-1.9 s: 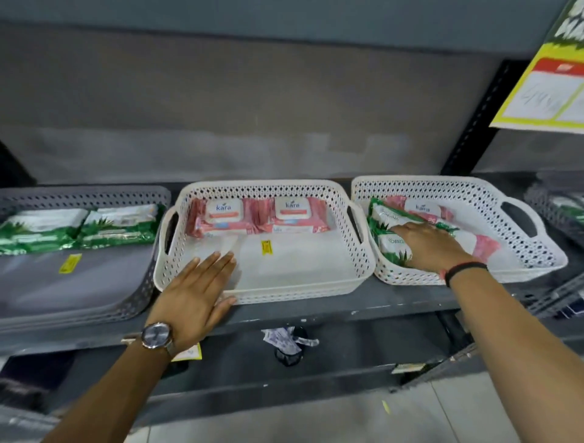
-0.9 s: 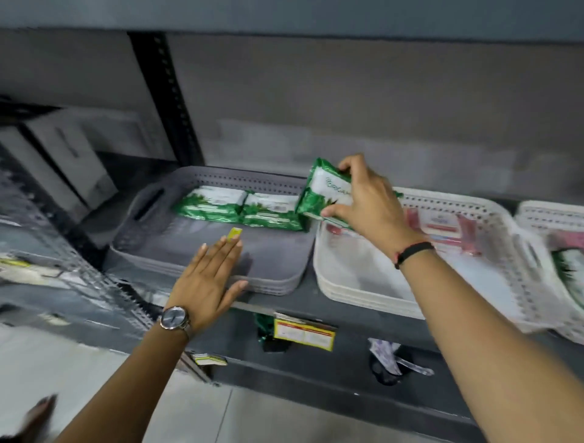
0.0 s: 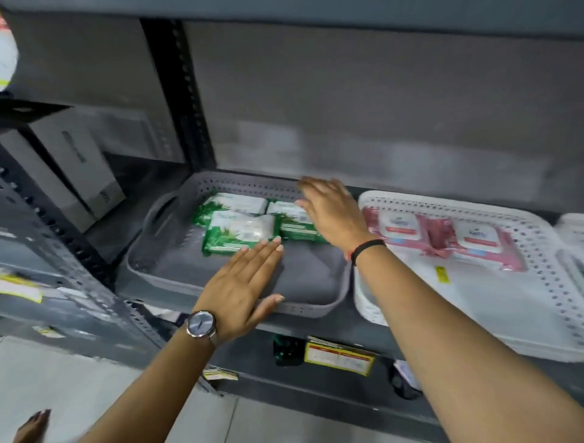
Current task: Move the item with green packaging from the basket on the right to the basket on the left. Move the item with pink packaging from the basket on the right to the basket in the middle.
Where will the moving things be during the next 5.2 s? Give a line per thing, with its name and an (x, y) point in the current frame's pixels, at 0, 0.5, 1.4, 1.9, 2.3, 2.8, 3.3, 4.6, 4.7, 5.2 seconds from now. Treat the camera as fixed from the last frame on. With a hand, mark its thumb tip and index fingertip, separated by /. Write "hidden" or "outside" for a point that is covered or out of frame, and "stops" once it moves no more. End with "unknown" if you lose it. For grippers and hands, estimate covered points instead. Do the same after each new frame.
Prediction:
green aloe wipes pack: outside outside (505, 201) (298, 238) stops
pink Kara wipes pack: outside outside outside outside outside outside outside (426, 263) stops
left hand: (288, 281)/(274, 247) (546, 337)/(493, 306) (426, 305)/(389, 276) (256, 284)/(235, 269) (338, 286)/(314, 261) outside/(554, 311) outside (551, 310)/(484, 280) outside/(559, 275) outside
right hand: (296, 198)/(296, 180) outside (497, 232)/(527, 180) (303, 261)/(294, 224) (350, 226)/(344, 197) outside outside (553, 239)/(547, 211) outside outside

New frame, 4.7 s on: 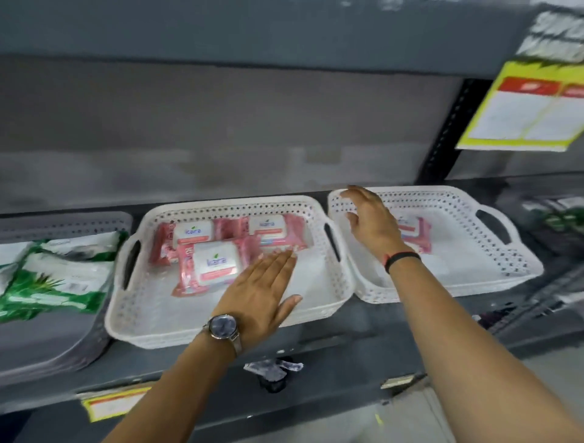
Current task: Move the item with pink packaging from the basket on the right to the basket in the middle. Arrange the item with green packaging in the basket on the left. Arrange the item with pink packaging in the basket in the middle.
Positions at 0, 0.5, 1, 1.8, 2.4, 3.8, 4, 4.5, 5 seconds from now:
green aloe wipes pack: (5, 285) (5, 285) (5, 285) (5, 285) outside outside outside outside outside
green aloe wipes pack: (58, 283) (58, 283) (58, 283) (58, 283) (59, 282) (35, 301) (58, 298) (51, 300) (51, 300)
pink Kara wipes pack: (404, 231) (392, 227) (374, 181) (285, 257) stops
left hand: (307, 283)/(294, 249) (365, 287)/(360, 246) (333, 292)/(321, 243) (209, 307)/(200, 264) outside outside (6, 265)/outside (15, 247)/(11, 222) (231, 288)/(229, 228)
right hand: (353, 211)/(343, 189) (397, 245)/(396, 206) (376, 203)/(389, 160) (286, 275)/(277, 220) (39, 306)/(46, 250) (20, 255)/(46, 228) (36, 263)/(63, 237) (45, 222)/(62, 204) (286, 286)/(275, 230)

